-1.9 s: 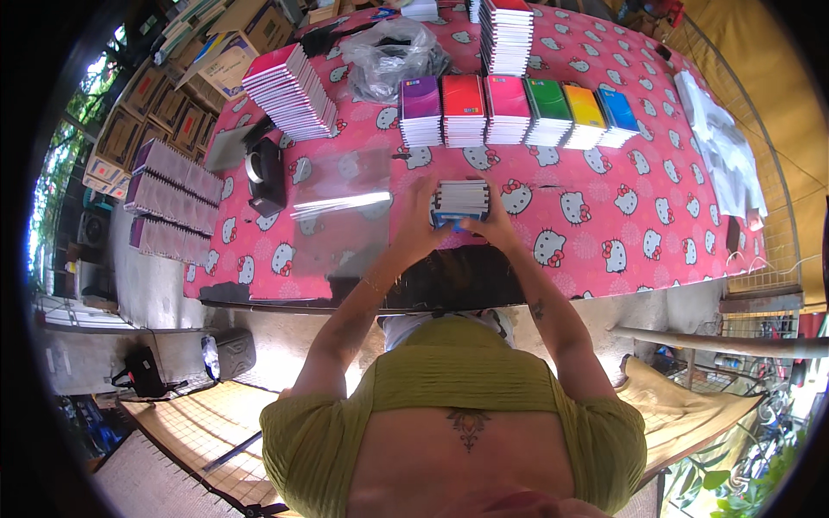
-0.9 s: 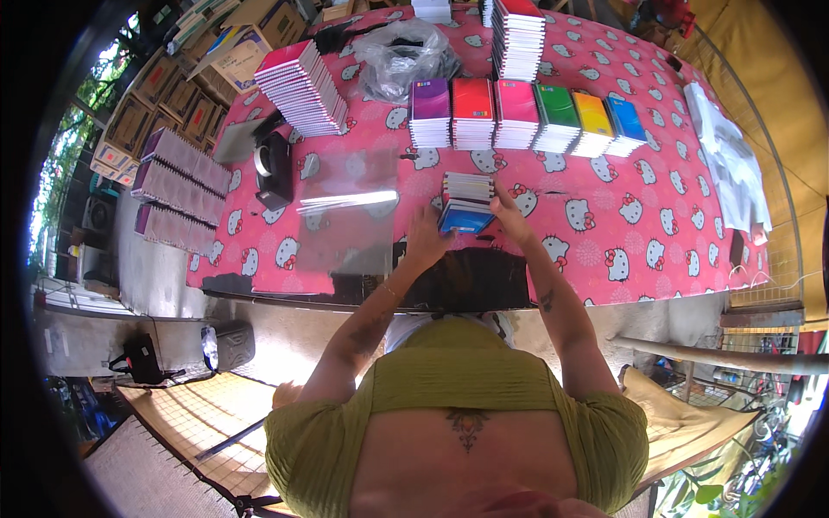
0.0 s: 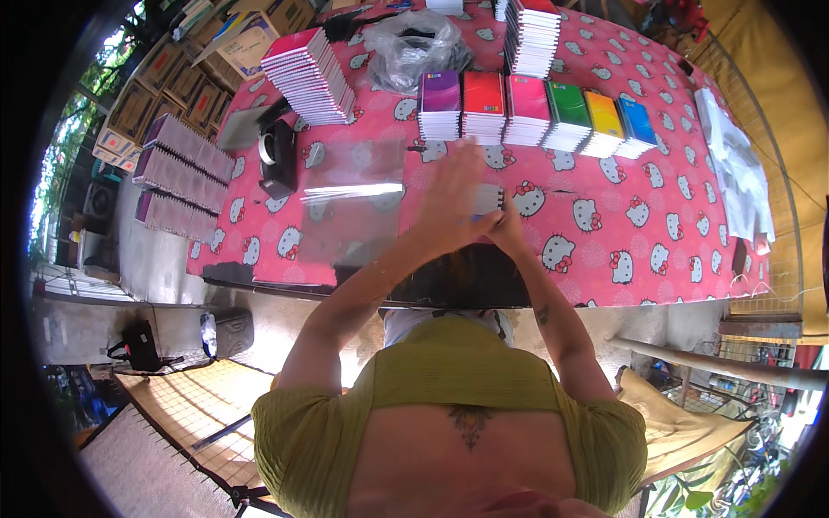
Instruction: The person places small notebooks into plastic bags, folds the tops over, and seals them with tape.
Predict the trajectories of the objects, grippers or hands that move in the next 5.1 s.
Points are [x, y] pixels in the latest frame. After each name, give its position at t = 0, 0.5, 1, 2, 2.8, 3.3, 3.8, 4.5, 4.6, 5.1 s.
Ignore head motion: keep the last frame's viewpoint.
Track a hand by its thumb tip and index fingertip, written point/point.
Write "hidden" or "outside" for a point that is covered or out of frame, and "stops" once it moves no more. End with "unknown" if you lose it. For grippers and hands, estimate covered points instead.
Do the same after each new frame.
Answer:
stack of small spiral notebooks: [486, 203] [434, 203] [352, 193] [358, 192] [358, 192] [358, 192] [355, 189] [353, 188] [364, 187] [356, 190]
clear plastic wrapper: [352, 203] [352, 203] [365, 201] [364, 197] [362, 183] [369, 183] [363, 181] [360, 181] [365, 183] [359, 187]
left hand: [494, 228]/[480, 163] [428, 199]/[409, 184] [336, 178]/[341, 194] [330, 250]/[326, 241] [319, 200]/[328, 202] [317, 199]/[326, 203] [341, 155]/[342, 151] [348, 167]/[357, 156] [349, 187]/[356, 175] [347, 202]/[352, 187]
right hand: [471, 224]/[489, 190] [450, 217]/[463, 184] [400, 224]/[403, 174] [392, 241]/[388, 231] [398, 190]/[399, 193] [407, 191]/[411, 189] [340, 233]/[338, 204] [343, 228]/[338, 203] [344, 228]/[341, 204] [368, 201]/[367, 180]

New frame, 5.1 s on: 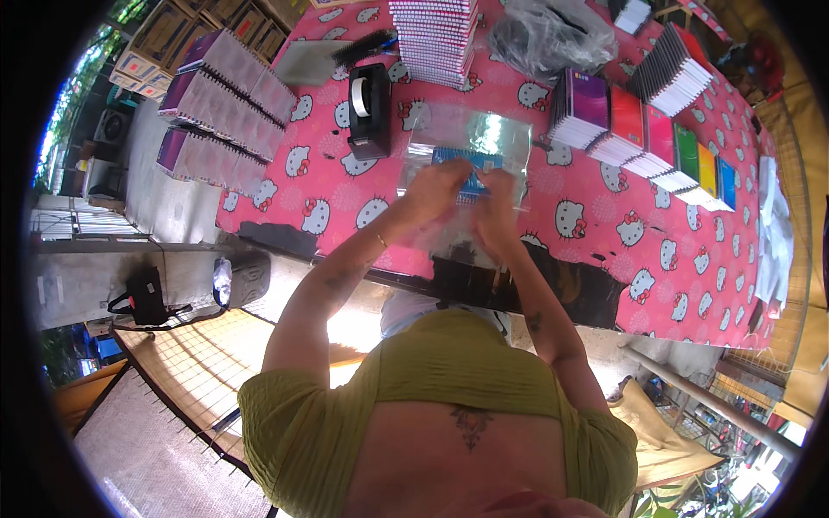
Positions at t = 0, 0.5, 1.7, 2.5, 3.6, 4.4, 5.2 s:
stack of small spiral notebooks: [468, 172] [468, 167] [466, 170] [475, 174] [464, 187] [472, 181] [474, 189]
clear plastic wrapper: [468, 168] [467, 164] [466, 168] [475, 172] [459, 183] [472, 178] [475, 186]
left hand: [458, 185]/[468, 169] [461, 187]/[473, 168] [467, 173]/[455, 175] [454, 182]/[457, 161] [428, 159]/[438, 142] [489, 149]/[497, 119] [464, 180]/[465, 164]
right hand: [484, 190]/[488, 167] [476, 204]/[480, 172] [476, 204]/[479, 185] [511, 122]/[501, 138] [447, 185]/[447, 156] [480, 201]/[476, 174] [484, 181]/[482, 156]

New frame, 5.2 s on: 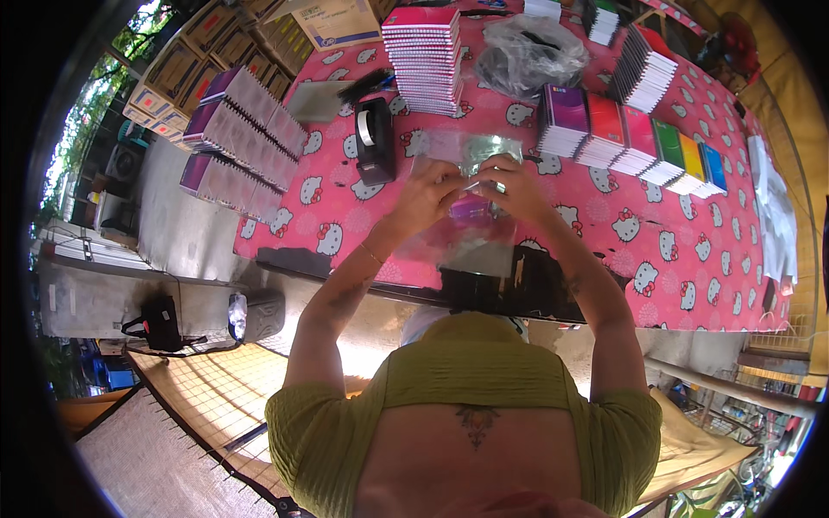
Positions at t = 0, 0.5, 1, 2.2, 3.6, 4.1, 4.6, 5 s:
left hand: [461, 194]/[460, 179] [467, 165]/[456, 153] [366, 163]/[368, 160] [481, 196]/[477, 157] [365, 181]/[366, 174] [446, 178]/[452, 171] [466, 182]/[472, 176] [490, 178]/[489, 144]
right hand: [480, 193]/[475, 170] [479, 173]/[486, 151] [482, 173]/[491, 155] [495, 201]/[489, 198] [456, 210]/[461, 186] [478, 185]/[485, 166] [497, 227]/[499, 192] [486, 223]/[478, 194]

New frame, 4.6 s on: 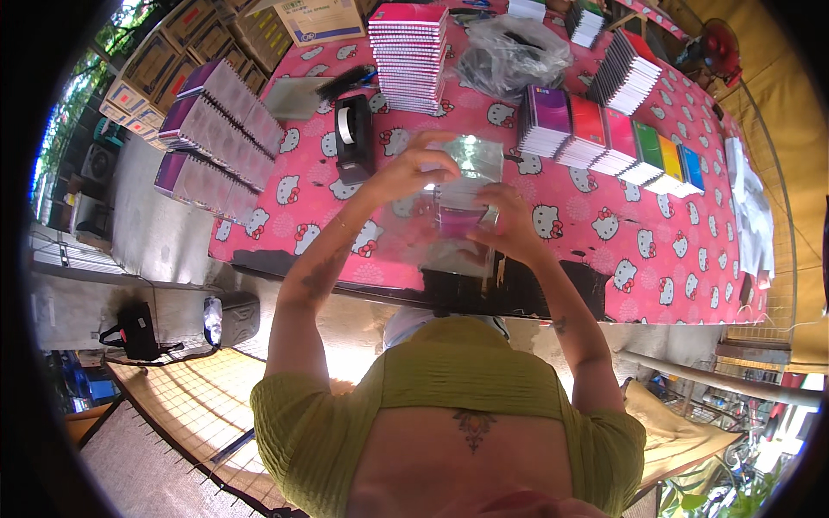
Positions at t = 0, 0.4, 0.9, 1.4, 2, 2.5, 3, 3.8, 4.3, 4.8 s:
stack of small spiral notebooks: [460, 210] [459, 211] [456, 206] [457, 212] [453, 204] [458, 202] [445, 206] [345, 218] [159, 162] [235, 131]
clear plastic wrapper: [460, 205] [459, 207] [456, 201] [457, 207] [453, 200] [457, 199] [445, 202] [345, 218] [159, 162] [235, 131]
left hand: [449, 182]/[455, 176] [472, 178]/[472, 144] [445, 189]/[448, 174] [452, 185]/[452, 176] [347, 161]/[339, 160] [337, 165]/[331, 169] [443, 179]/[444, 179] [305, 253]/[270, 207] [146, 166]/[162, 158] [136, 171]/[129, 167]
right hand: [479, 227]/[481, 192] [468, 223]/[460, 194] [465, 194]/[459, 165] [466, 202]/[466, 171] [462, 193]/[465, 170] [466, 192]/[472, 166] [458, 193]/[464, 161] [429, 243]/[394, 181] [503, 223]/[495, 202] [602, 210]/[614, 188]

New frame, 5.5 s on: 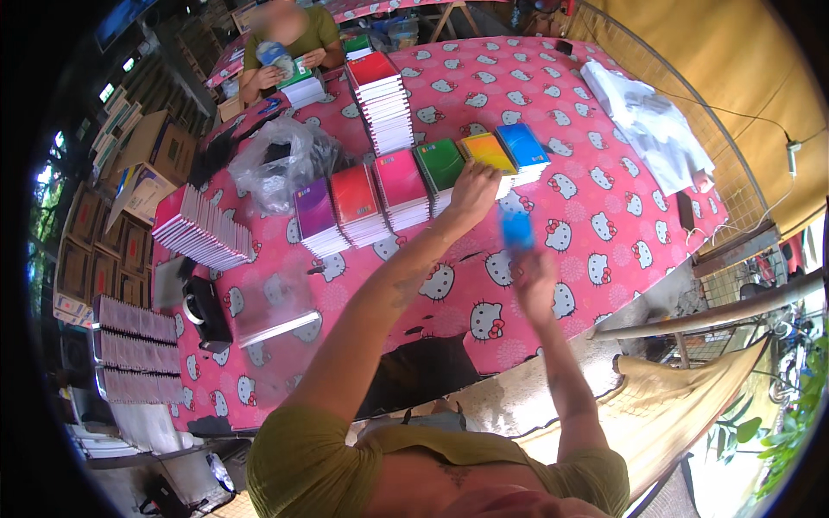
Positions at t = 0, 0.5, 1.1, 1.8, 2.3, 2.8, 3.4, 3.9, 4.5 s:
blue spiral notebook: [517, 231] [494, 285] [494, 285] hidden hidden hidden hidden hidden hidden
yellow spiral notebook: [487, 153] [472, 283] [472, 283] hidden hidden hidden hidden hidden hidden
green spiral notebook: [440, 163] [456, 160] [450, 180] [496, 280] [506, 282] [506, 282] hidden hidden hidden
pink spiral notebook: [399, 177] [399, 177] [435, 243] [464, 286] hidden hidden hidden hidden hidden
red spiral notebook: [354, 193] [354, 193] [354, 193] [355, 182] [474, 277] [472, 280] hidden hidden hidden
blue spiral notebook: [522, 144] [522, 144] [522, 144] [522, 144] [522, 144] [527, 142] [489, 295] [501, 275] [493, 269]
green spiral notebook: hidden hidden hidden [447, 166] [447, 166] [445, 161] [476, 247] [472, 275] [464, 276]
purple spiral notebook: [313, 207] [313, 207] [313, 207] [313, 207] [313, 207] [313, 207] [313, 207] [313, 207] [394, 210]
left hand: [490, 186]/[498, 170] [436, 237]/[433, 209] [429, 200]/[415, 204] [385, 209]/[384, 197] [482, 305]/[487, 288] [457, 189]/[463, 173] [467, 292]/[479, 281] [410, 267]/[399, 247] [379, 223]/[379, 214]
right hand: [514, 268]/[515, 255] [471, 192]/[461, 172] [486, 222]/[470, 203] [506, 295]/[504, 286] [502, 299]/[504, 285] [527, 173]/[528, 147] [505, 268]/[496, 256] [501, 267]/[514, 251] [486, 266]/[504, 252]

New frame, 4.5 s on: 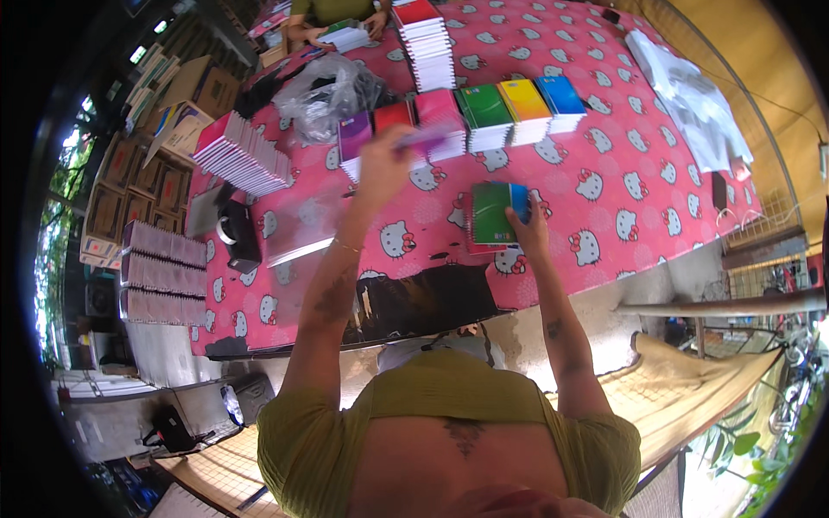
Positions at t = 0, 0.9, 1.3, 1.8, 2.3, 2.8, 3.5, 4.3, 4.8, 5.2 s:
clear plastic wrapper: [304, 255] [304, 255] [304, 255] [304, 255] [304, 255] [323, 257] [313, 255] [301, 259] [310, 239] [299, 239]
blue spiral notebook: hidden hidden [286, 301] [280, 294] [286, 288] [293, 255] [288, 254] [288, 254] [288, 254] [297, 249]
purple spiral notebook: [425, 136] [387, 257] [275, 255] [279, 267] hidden hidden hidden hidden hidden hidden
left hand: [410, 148]/[411, 140] [385, 281]/[386, 263] [309, 287]/[279, 258] [313, 290]/[288, 260] [313, 287]/[281, 250] [291, 245]/[297, 257] [289, 271]/[291, 274] [248, 237]/[230, 244] [274, 268]/[271, 261] [266, 232]/[262, 223]
right hand: [514, 204]/[533, 194] [397, 234]/[392, 239] [304, 291]/[311, 234] [297, 297]/[299, 246] [306, 291]/[309, 253] [356, 264]/[339, 216] [344, 266]/[344, 261] [332, 284]/[330, 279] [330, 245]/[333, 232] [304, 293]/[294, 266]

